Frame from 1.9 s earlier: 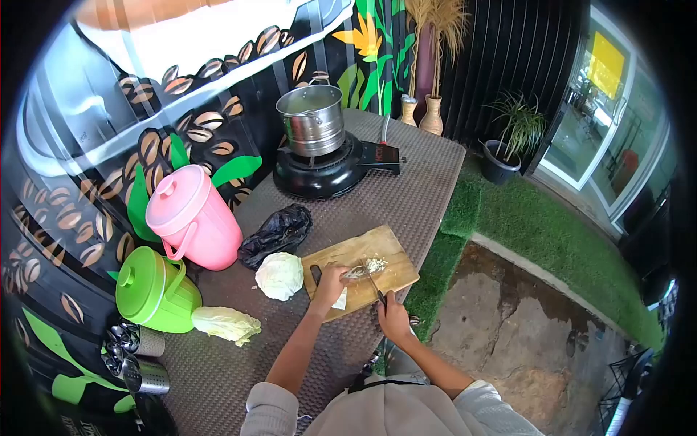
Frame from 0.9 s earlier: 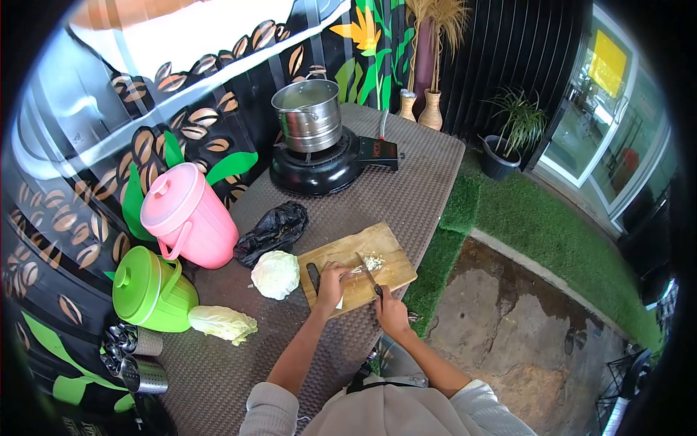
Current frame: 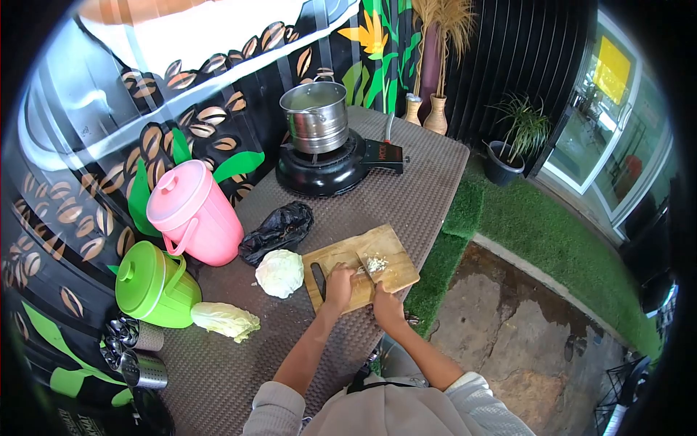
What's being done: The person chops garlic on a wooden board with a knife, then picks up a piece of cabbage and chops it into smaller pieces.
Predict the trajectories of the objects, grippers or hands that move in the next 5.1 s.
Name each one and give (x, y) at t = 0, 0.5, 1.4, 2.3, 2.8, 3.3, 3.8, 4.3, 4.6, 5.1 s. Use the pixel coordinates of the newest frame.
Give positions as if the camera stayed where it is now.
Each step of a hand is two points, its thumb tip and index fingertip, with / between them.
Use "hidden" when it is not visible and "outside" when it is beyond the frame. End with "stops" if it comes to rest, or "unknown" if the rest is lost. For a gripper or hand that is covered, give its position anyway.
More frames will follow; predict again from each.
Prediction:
right hand: (377, 295)/(382, 290) (377, 290)/(381, 282) (372, 299)/(377, 289) (369, 299)/(377, 288) (368, 295)/(375, 284) (372, 295)/(376, 279) (370, 303)/(377, 290) (366, 300)/(373, 291) (371, 299)/(375, 288) (364, 306)/(371, 293)

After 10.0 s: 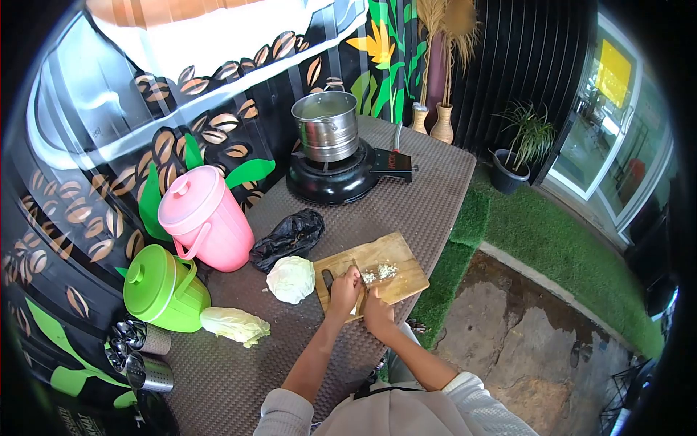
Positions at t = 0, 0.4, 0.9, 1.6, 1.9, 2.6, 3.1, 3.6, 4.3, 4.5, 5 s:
right hand: (369, 307)/(376, 296) (368, 308)/(375, 297) (370, 301)/(376, 292) (367, 304)/(374, 294) (369, 308)/(376, 298) (369, 305)/(376, 296) (370, 308)/(375, 296) (372, 304)/(377, 292) (381, 293)/(384, 285) stops

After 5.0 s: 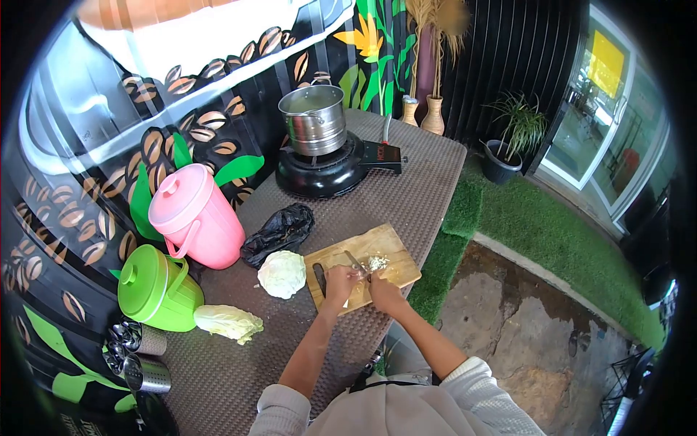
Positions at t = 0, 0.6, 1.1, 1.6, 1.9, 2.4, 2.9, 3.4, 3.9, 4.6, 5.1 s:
kitchen knife with black handle: (363, 271) (363, 279) (365, 274) (364, 277) (364, 271) (364, 279) (364, 282) (361, 279) (360, 275) (373, 277) (386, 283)
left hand: (359, 275)/(359, 272) (355, 273)/(355, 272) (352, 269)/(352, 268) (356, 272)/(355, 269) (353, 272)/(354, 270) (352, 274)/(352, 271) (353, 273)/(352, 272) (353, 274)/(352, 273) (350, 274)/(351, 271) (373, 294)/(377, 278) (372, 275)/(369, 259)
right hand: (374, 288)/(376, 279) (374, 297)/(378, 290) (375, 294)/(377, 286) (373, 299)/(377, 284) (370, 287)/(376, 279) (373, 298)/(375, 289) (370, 306)/(376, 298) (365, 300)/(373, 291) (368, 295)/(372, 286) (380, 289)/(380, 296) (392, 293)/(393, 303)

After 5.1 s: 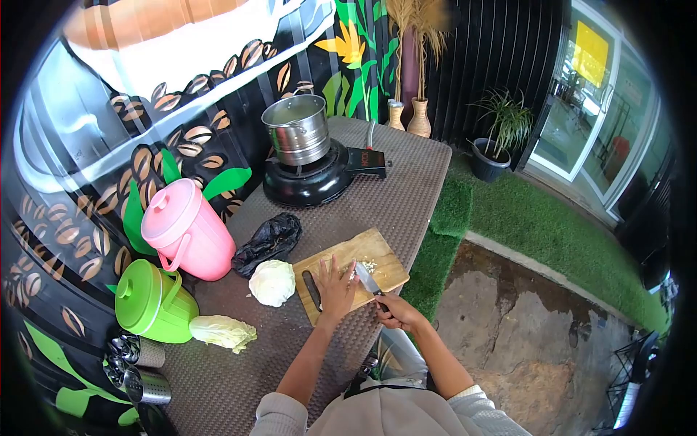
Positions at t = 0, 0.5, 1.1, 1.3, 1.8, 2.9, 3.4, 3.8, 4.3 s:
kitchen knife with black handle: (372, 287) (372, 284) (371, 281) (374, 282) (382, 282) (353, 298) (362, 288) (359, 282) (357, 287)
right hand: (378, 296)/(380, 305) (378, 293)/(385, 285) (383, 292)/(388, 281) (384, 293)/(390, 281) (394, 297)/(402, 284) (364, 306)/(370, 307) (371, 299)/(379, 301) (367, 293)/(374, 297) (366, 295)/(373, 299)

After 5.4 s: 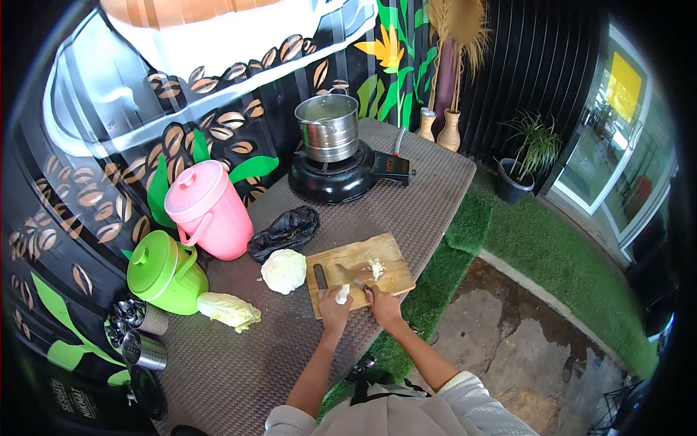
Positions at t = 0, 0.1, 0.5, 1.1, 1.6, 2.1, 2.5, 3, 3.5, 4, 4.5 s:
kitchen knife with black handle: (358, 283) (373, 282) (368, 289) (382, 277) (375, 284) (376, 275) (371, 282) (369, 280) stops
small piece of cabbage: (342, 294) (342, 294) (341, 292) (341, 290) (341, 291) (343, 289) (354, 285) stops
left hand: (348, 296)/(341, 287) (347, 296)/(341, 287) (346, 296)/(341, 285) (347, 298)/(342, 287) (347, 297)/(340, 287) (345, 295)/(341, 284) (356, 286)/(356, 277) stops
right hand: (367, 291)/(374, 294) (375, 289)/(382, 293) (377, 300)/(383, 304) (388, 288)/(393, 293) (382, 294)/(388, 297) (383, 287)/(388, 292) (376, 297)/(382, 294) (375, 301)/(380, 293) (372, 299)/(376, 289) stops

